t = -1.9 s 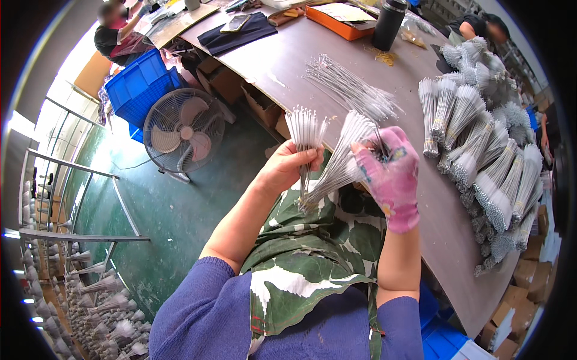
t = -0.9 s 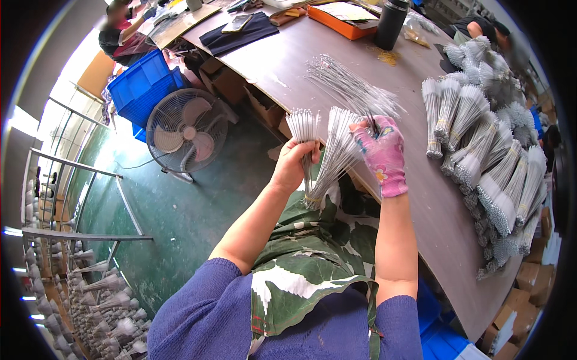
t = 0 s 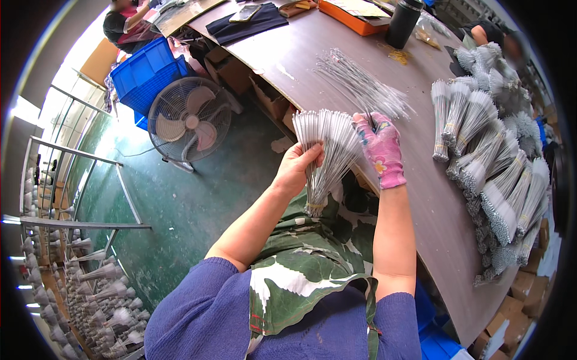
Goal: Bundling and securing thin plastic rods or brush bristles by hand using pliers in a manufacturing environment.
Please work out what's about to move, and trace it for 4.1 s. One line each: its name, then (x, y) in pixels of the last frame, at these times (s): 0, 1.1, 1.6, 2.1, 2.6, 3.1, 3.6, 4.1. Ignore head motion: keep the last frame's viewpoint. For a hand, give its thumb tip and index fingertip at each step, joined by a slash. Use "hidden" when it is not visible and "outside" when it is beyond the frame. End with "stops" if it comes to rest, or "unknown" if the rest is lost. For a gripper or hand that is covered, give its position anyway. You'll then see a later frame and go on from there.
bundle of thin white wire brushes: (324, 158) (325, 157) (327, 160) (328, 160) (327, 160) (328, 160) (325, 160) (350, 183)
small dark thread snips: (371, 122) (353, 135) (352, 141) (347, 155) (344, 155) (370, 156) (338, 184) (350, 206)
left hand: (317, 146)/(320, 144) (323, 147)/(326, 148) (325, 149)/(329, 147) (328, 150)/(330, 150) (326, 148)/(330, 148) (323, 149)/(327, 149) (320, 149)/(325, 151) (339, 177)/(342, 174)
right hand: (362, 118)/(366, 123) (342, 135)/(344, 133) (338, 141)/(338, 139) (346, 150)/(340, 160) (340, 150)/(336, 156) (362, 157)/(353, 160) (318, 190)/(319, 175) (335, 199)/(342, 190)

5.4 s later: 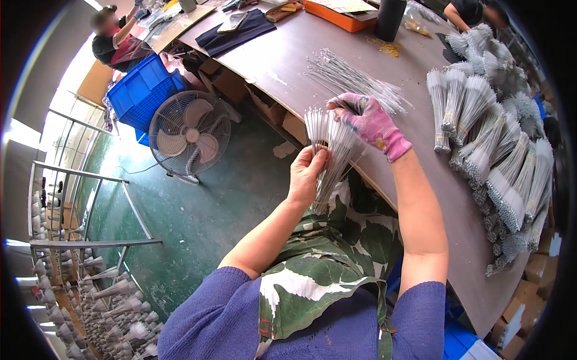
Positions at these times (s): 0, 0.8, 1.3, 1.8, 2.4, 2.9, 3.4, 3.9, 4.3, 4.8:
small dark thread snips: (348, 107) (348, 107) (356, 110) (347, 111) (350, 111) (345, 113) (346, 115) (346, 113) (353, 108) (327, 149)
left hand: (321, 151)/(324, 148) (322, 152)/(322, 148) (316, 149)/(318, 147) (320, 152)/(321, 148) (307, 149)/(318, 145) (317, 154)/(320, 148) (311, 156)/(311, 148) (307, 154)/(311, 150) (308, 155)/(313, 150) (318, 160)/(321, 157)
right hand: (335, 113)/(331, 107) (334, 115)/(334, 108) (341, 117)/(342, 111) (333, 119)/(339, 113) (336, 118)/(337, 114) (335, 120)/(327, 109) (334, 120)/(330, 112) (334, 120)/(333, 115) (339, 110)/(337, 114) (321, 152)/(329, 151)

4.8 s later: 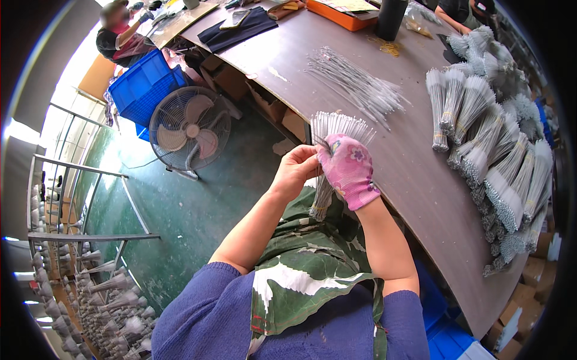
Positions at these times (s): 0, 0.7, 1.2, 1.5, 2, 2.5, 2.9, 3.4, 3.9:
bundle of thin white wire brushes: (330, 159) (329, 157) (329, 158) (326, 156) (290, 164) (279, 156) (265, 157) stops
small dark thread snips: (325, 144) (367, 144) (342, 180) (335, 179) (314, 177) (324, 151) (312, 148) (319, 150) (319, 152)
left hand: (316, 155)/(319, 153) (309, 146)/(312, 144) (310, 150)/(316, 142) (325, 177)/(332, 166) (306, 195)/(308, 174) (296, 179)/(293, 164) (289, 174)/(286, 166) (288, 174)/(284, 166) (287, 173)/(281, 168)
right hand: (319, 147)/(327, 147) (351, 142)/(344, 142) (329, 180)/(327, 175) (321, 181)/(321, 170) (297, 184)/(294, 166) (302, 152)/(302, 146) (290, 150)/(290, 142) (292, 148)/(294, 142) (293, 146)/(295, 142)

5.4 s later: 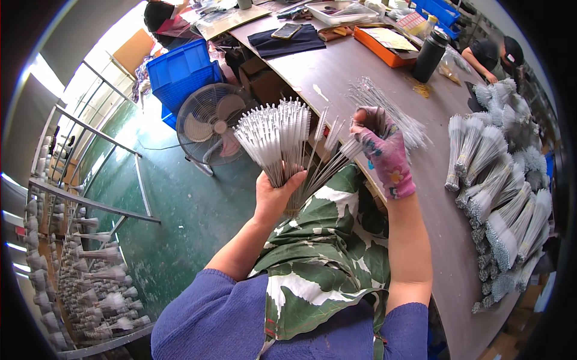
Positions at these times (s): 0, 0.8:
right hand: (354, 128)/(354, 118) (341, 130)/(350, 127)

